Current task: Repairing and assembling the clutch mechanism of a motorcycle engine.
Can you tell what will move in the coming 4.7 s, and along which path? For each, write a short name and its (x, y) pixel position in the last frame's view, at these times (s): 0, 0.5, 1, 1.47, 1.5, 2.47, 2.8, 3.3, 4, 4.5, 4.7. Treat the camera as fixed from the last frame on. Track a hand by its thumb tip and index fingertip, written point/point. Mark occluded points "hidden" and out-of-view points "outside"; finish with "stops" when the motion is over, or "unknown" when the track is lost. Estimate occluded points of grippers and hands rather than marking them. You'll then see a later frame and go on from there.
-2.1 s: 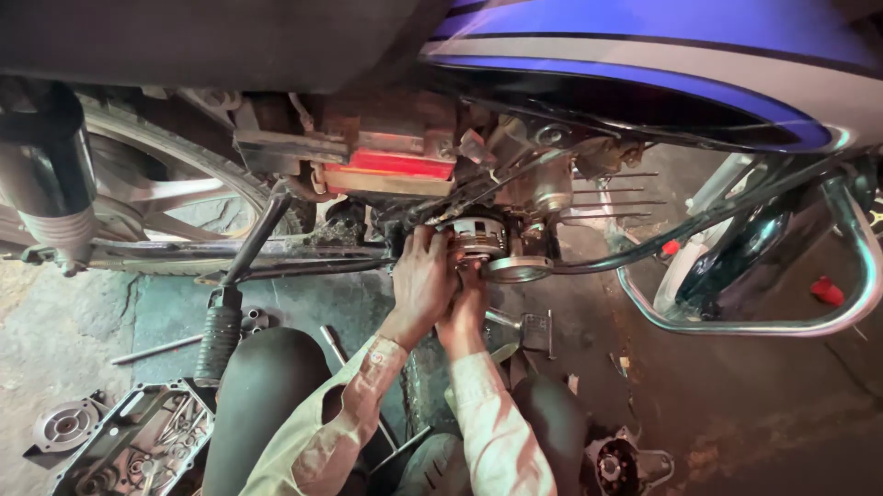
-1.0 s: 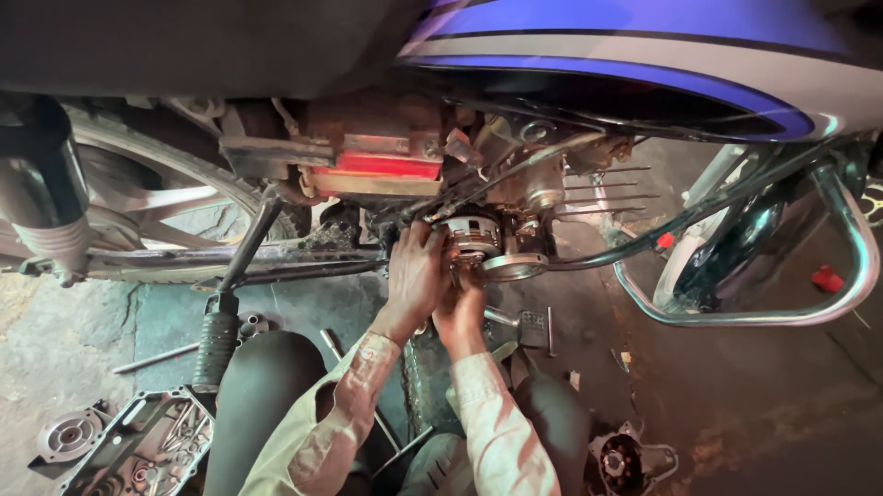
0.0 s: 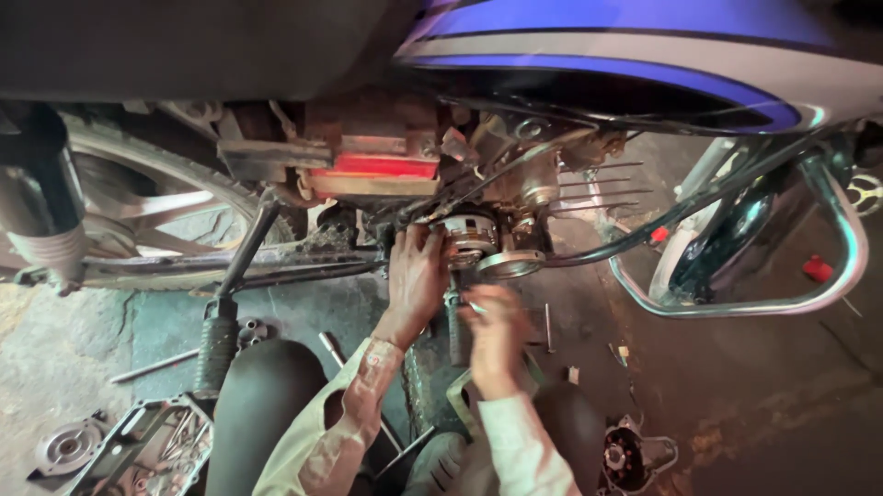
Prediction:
left hand: (449, 250)/(444, 227) (444, 258)/(446, 229) (448, 259)/(449, 228) (445, 254)/(441, 237) (444, 254)/(440, 237) (439, 257)/(425, 241) (435, 261)/(425, 244) (426, 260)/(423, 243) (449, 256)/(426, 228) (458, 257)/(428, 229) (456, 259)/(430, 232)
right hand: (488, 294)/(490, 286) (508, 244)/(538, 255) (470, 259)/(545, 244) (564, 259)/(507, 270) (564, 263)/(499, 271) (507, 260)/(553, 264) (551, 259)/(514, 278) (549, 257)/(524, 268) (505, 260)/(546, 252) (533, 258)/(539, 261) (518, 254)/(546, 254)

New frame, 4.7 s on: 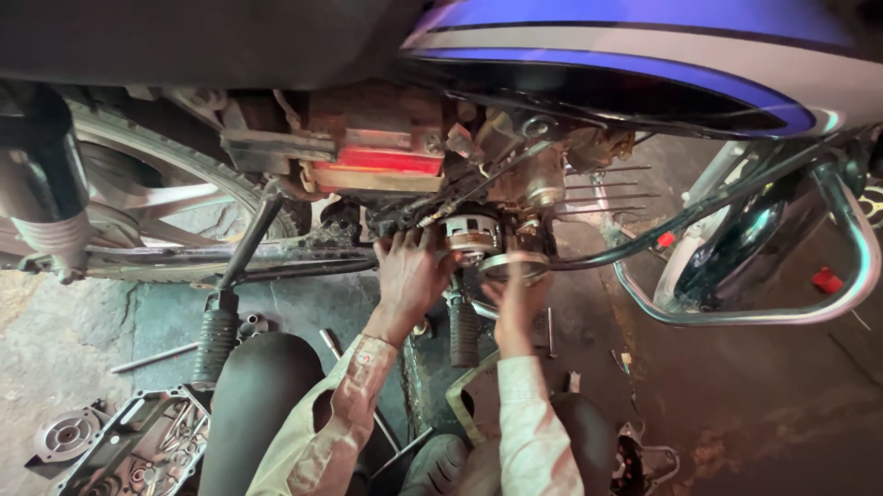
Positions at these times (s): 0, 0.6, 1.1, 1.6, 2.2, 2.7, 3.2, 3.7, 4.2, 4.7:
left hand: (460, 257)/(435, 229) (446, 262)/(435, 223) (459, 255)/(440, 221) (457, 252)/(445, 221) (455, 238)/(448, 232) (456, 244)/(453, 232) (455, 251)/(449, 234) (453, 250)/(435, 224) (444, 256)/(448, 216) (446, 252)/(455, 213)
right hand: (522, 252)/(549, 253) (541, 256)/(529, 261) (488, 275)/(469, 279) (476, 257)/(456, 251) (466, 263)/(467, 258) (458, 269)/(469, 259) (457, 256)/(464, 251) stops

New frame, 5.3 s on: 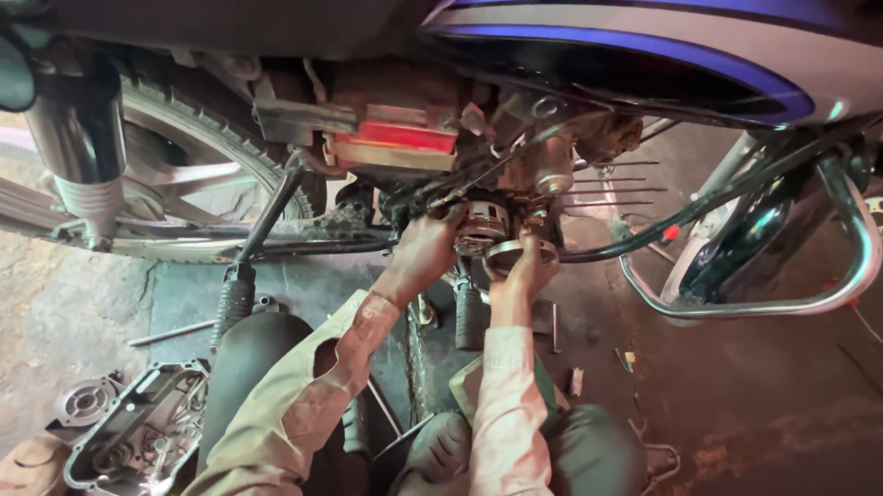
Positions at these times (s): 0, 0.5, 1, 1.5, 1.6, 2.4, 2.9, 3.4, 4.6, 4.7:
round metal oil filter rotor: (520, 256) (493, 361) (392, 397) (401, 403) stops
clutch hub with stacked plates: (480, 236) (479, 239) (480, 239) (479, 242) (479, 241) (480, 249) (496, 267) (503, 269) (482, 243) (480, 242)
left hand: (450, 241)/(465, 203) (451, 243)/(467, 203) (454, 246)/(468, 207) (456, 246)/(469, 208) (454, 245)/(468, 206) (466, 249)/(465, 210) (451, 244)/(463, 207) (458, 241)/(463, 211) (464, 236)/(467, 216) (474, 240)/(467, 218)
right hand: (527, 232)/(543, 236) (514, 365)/(494, 315) (374, 418)/(393, 377) (399, 374)/(397, 366) (465, 297)/(468, 298) (456, 249)/(493, 246) (515, 275)/(518, 259) (525, 282)/(507, 263) (488, 254)/(486, 256) (484, 252)/(483, 251)

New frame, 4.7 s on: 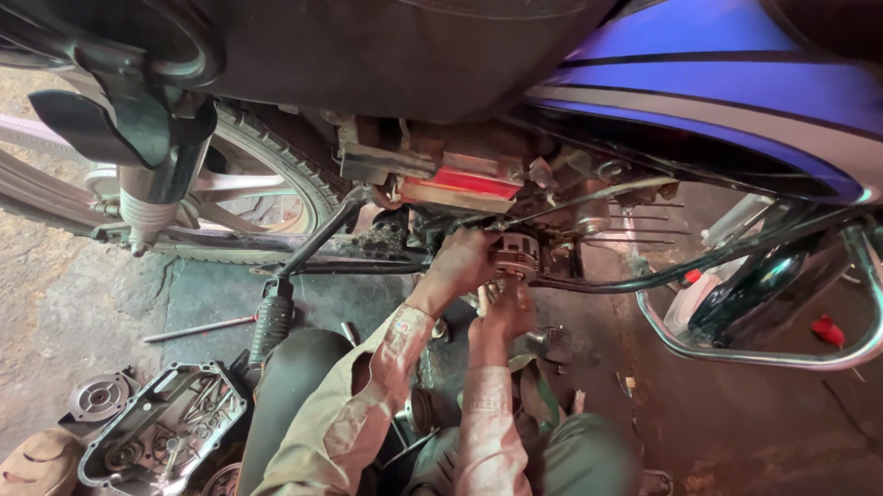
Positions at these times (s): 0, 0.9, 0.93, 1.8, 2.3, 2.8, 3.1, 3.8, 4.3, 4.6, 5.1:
left hand: (510, 264)/(504, 242) (494, 264)/(503, 238) (494, 264)/(503, 238) (501, 261)/(498, 235) (501, 265)/(499, 245) (494, 252)/(493, 233) (500, 239)/(487, 240) (493, 257)/(478, 248) (486, 256)/(478, 246) (489, 255)/(473, 244) (492, 263)/(480, 249)

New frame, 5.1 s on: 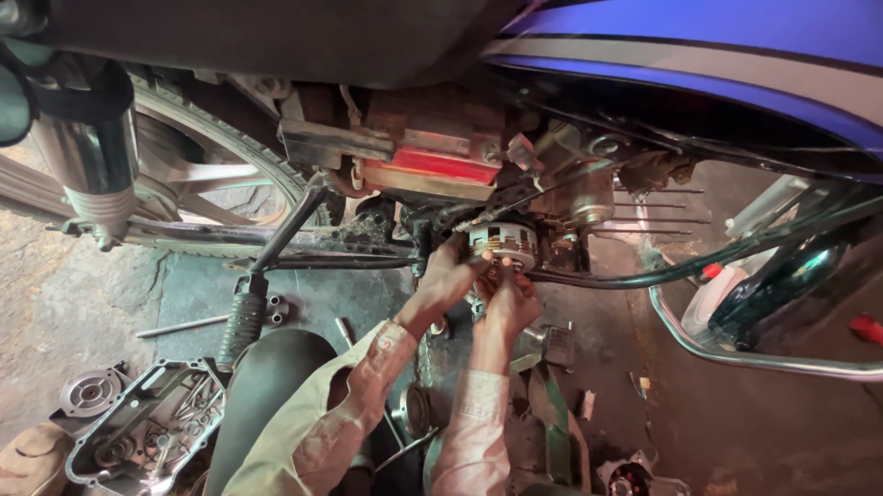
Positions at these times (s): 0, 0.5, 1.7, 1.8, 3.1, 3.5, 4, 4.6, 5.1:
clutch hub with stacked plates: (502, 254) (500, 254) (502, 258) (503, 256) (498, 253) (493, 249) (499, 256) (447, 292) (363, 301)
left hand: (488, 256)/(477, 241) (492, 258)/(470, 226) (480, 264)/(463, 243) (479, 262)/(465, 248) (476, 262)/(461, 248) (474, 263)/(452, 236) (467, 271)/(459, 237) (420, 248)/(467, 247) (312, 261)/(373, 233)
right hand: (508, 260)/(510, 273) (506, 262)/(513, 271) (533, 271)/(537, 267) (531, 272)/(538, 269) (520, 255)/(529, 248) (497, 238)/(533, 242) (508, 240)/(530, 249) (484, 285)/(491, 267) (395, 439)/(398, 437)

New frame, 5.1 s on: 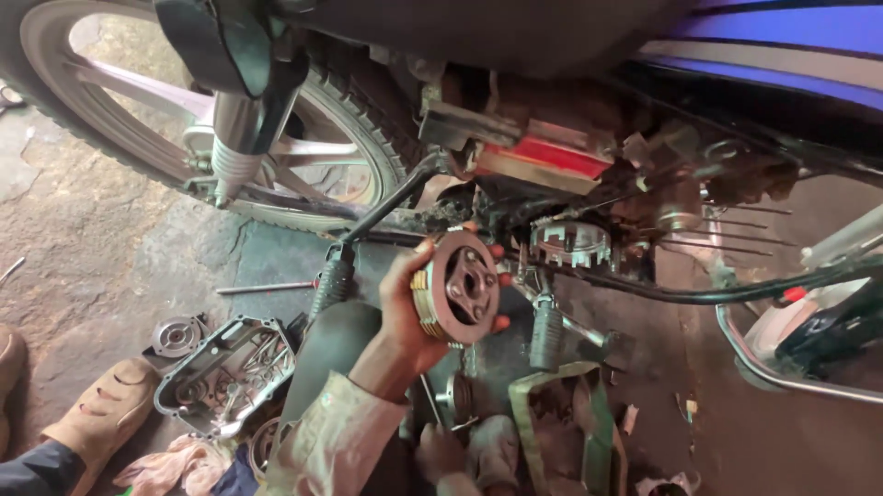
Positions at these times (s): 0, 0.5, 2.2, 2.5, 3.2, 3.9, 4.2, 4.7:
clutch hub with stacked plates: (458, 287) (460, 291) (495, 301) (513, 310) (540, 312) (529, 301) (532, 304) (517, 294)
long T-handle socket wrench: (421, 375) (421, 388) hidden (726, 380) (784, 374) (745, 327) (745, 353) (709, 344)
left hand: (422, 242)/(474, 226) (431, 247)/(478, 235) (482, 264)/(521, 249) (500, 274)/(538, 263) (521, 275)/(561, 268) (513, 271)/(545, 258) (526, 285)/(545, 258) (509, 274)/(526, 249)

